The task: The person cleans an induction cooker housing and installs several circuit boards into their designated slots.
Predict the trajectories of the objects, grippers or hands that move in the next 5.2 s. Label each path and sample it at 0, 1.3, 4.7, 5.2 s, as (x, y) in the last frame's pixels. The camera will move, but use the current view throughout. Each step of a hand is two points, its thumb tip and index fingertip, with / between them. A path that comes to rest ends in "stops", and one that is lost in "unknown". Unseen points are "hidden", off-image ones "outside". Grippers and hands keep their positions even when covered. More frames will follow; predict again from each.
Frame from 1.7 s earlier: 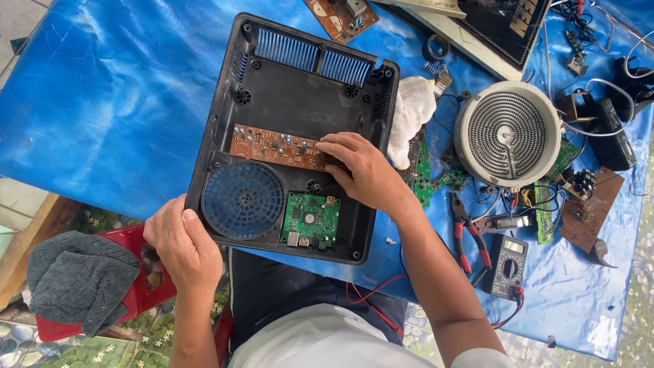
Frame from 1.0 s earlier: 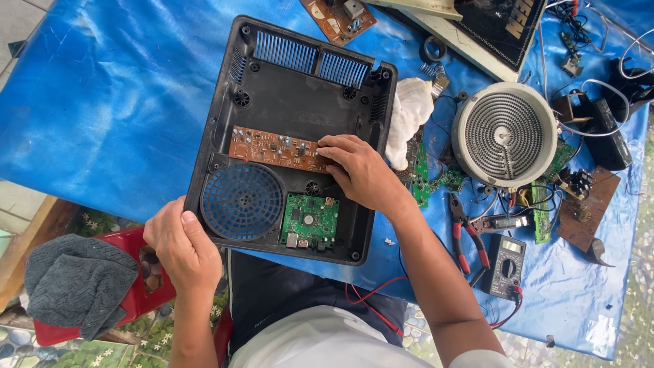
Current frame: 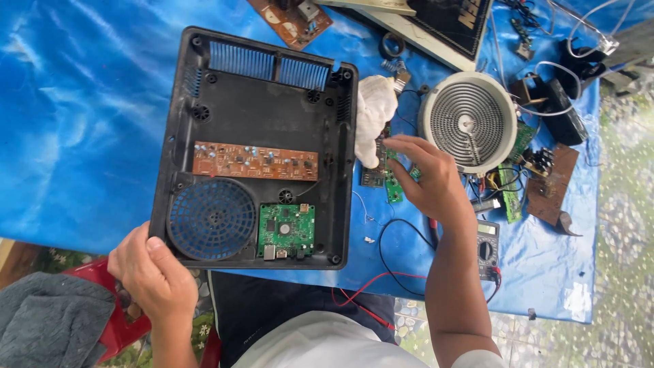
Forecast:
white cleaning cloth: (374, 112) (374, 112) (609, 169) (593, 175)
wide notched brown circuit board: (551, 185) (551, 185) (575, 193) (550, 198)
right hand: (389, 164)/(384, 142) (364, 153)/(380, 115) (600, 202)/(620, 191) (564, 186)/(571, 176)

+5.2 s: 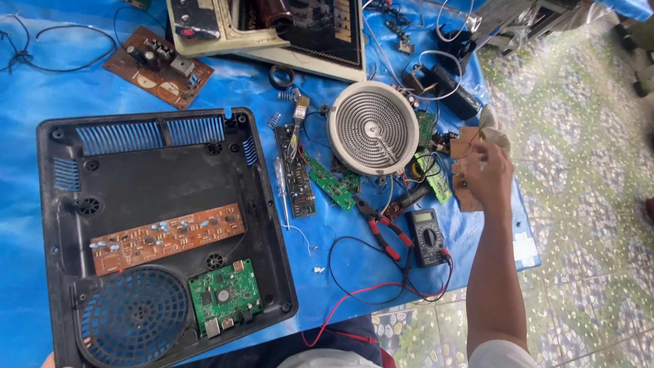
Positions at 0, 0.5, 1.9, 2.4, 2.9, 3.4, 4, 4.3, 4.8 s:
long dark green circuit board: (295, 171) (295, 171) (264, 204) (165, 202) (169, 204) (166, 203) (171, 203) (168, 205) (163, 205)
right hand: (473, 158)/(476, 147) (303, 212)/(310, 182) (302, 233)/(290, 201) (201, 207)/(173, 183) (201, 207)/(180, 188) (194, 206)/(181, 189) (221, 201)/(201, 182) (220, 204)/(207, 191) (217, 205)/(204, 191)

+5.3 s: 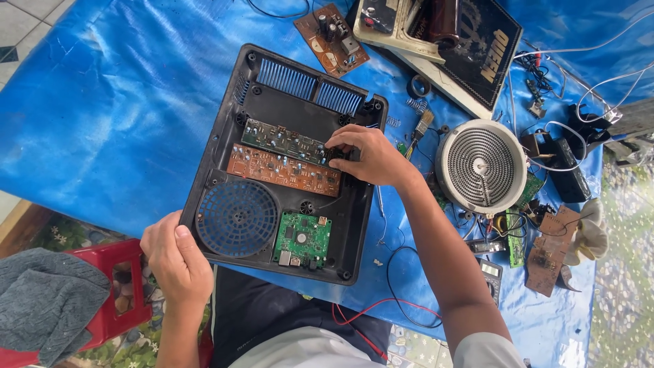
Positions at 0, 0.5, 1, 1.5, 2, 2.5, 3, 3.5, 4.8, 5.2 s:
long dark green circuit board: (291, 143) (293, 144) (293, 144) (292, 142) (295, 142) (301, 114) (295, 117) stops
right hand: (330, 164)/(324, 148) (332, 163)/(327, 146) (345, 168)/(337, 146) (340, 164)/(338, 142) (347, 151)/(348, 141) (351, 129)/(347, 124) (334, 140)/(336, 113) (326, 154)/(337, 120) (333, 140)/(337, 118) (335, 141)/(337, 119)

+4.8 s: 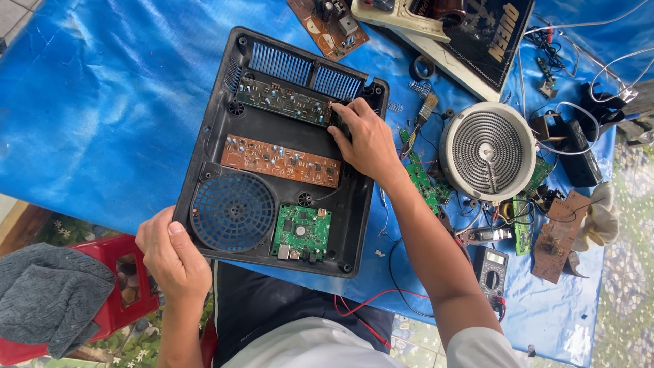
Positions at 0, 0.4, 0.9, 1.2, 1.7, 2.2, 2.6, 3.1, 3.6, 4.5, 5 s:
narrow stepped bright green circuit board: (422, 178) (422, 178) (422, 178) (422, 178) (422, 178) (422, 178) (422, 178) (422, 178) (422, 178) (436, 182) (450, 177)
right hand: (331, 129)/(334, 105) (333, 130)/(334, 106) (335, 130)/(338, 103) (336, 132)/(344, 110) (334, 137)/(344, 118) (333, 136)/(342, 114) (333, 137)/(336, 123) (330, 172)/(330, 159) (399, 150)/(399, 131) (446, 199)/(447, 189) (472, 203)/(466, 189)

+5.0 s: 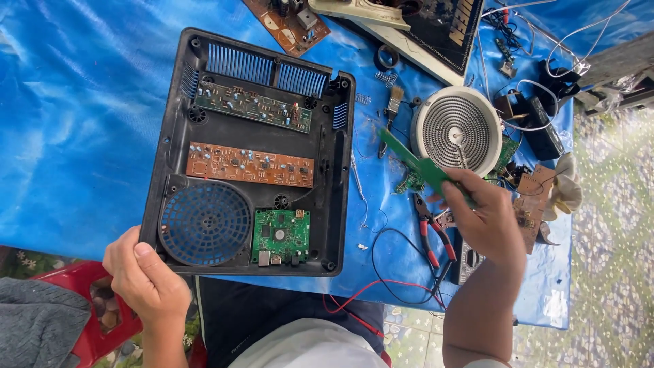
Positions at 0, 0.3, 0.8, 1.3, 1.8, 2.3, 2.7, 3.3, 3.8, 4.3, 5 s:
narrow stepped bright green circuit board: (421, 166) (288, 148) (243, 137) (256, 138) stops
right hand: (445, 188)/(438, 175) (326, 168)/(312, 143) (268, 151)/(257, 130) (280, 152)/(280, 137) (283, 152)/(283, 137) (293, 137)/(289, 128) (300, 150)/(299, 138) (311, 132)/(312, 118) (308, 134)/(309, 120) (311, 150)/(314, 136) (307, 147)/(312, 141)

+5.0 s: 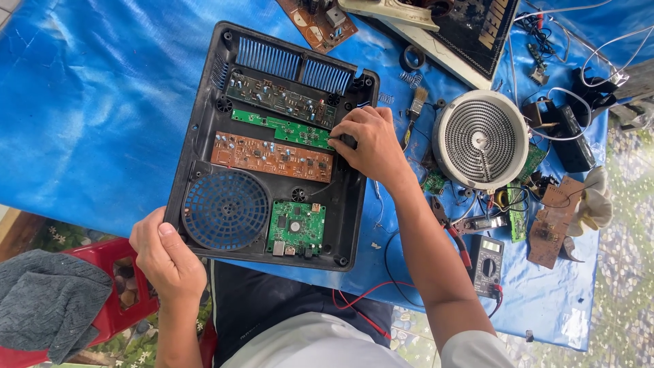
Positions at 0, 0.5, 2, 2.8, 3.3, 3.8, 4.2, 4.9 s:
black plastic cooker housing: (274, 146) (274, 146) (274, 147) (273, 146) (274, 147) (274, 145) (276, 149) (290, 159)
left hand: (163, 229)/(166, 208) (162, 228)/(167, 208) (162, 229)/(167, 209) (161, 229)/(166, 209) (161, 228)/(166, 208) (160, 229)/(171, 211) (160, 227)/(163, 209) (180, 297)/(154, 268)
right hand: (328, 143)/(333, 137) (328, 142)/(330, 139) (332, 129)/(334, 124) (328, 128)/(333, 104) (329, 128)/(330, 112) (398, 147)/(398, 132) (375, 196)/(381, 180) (393, 198)/(393, 200)

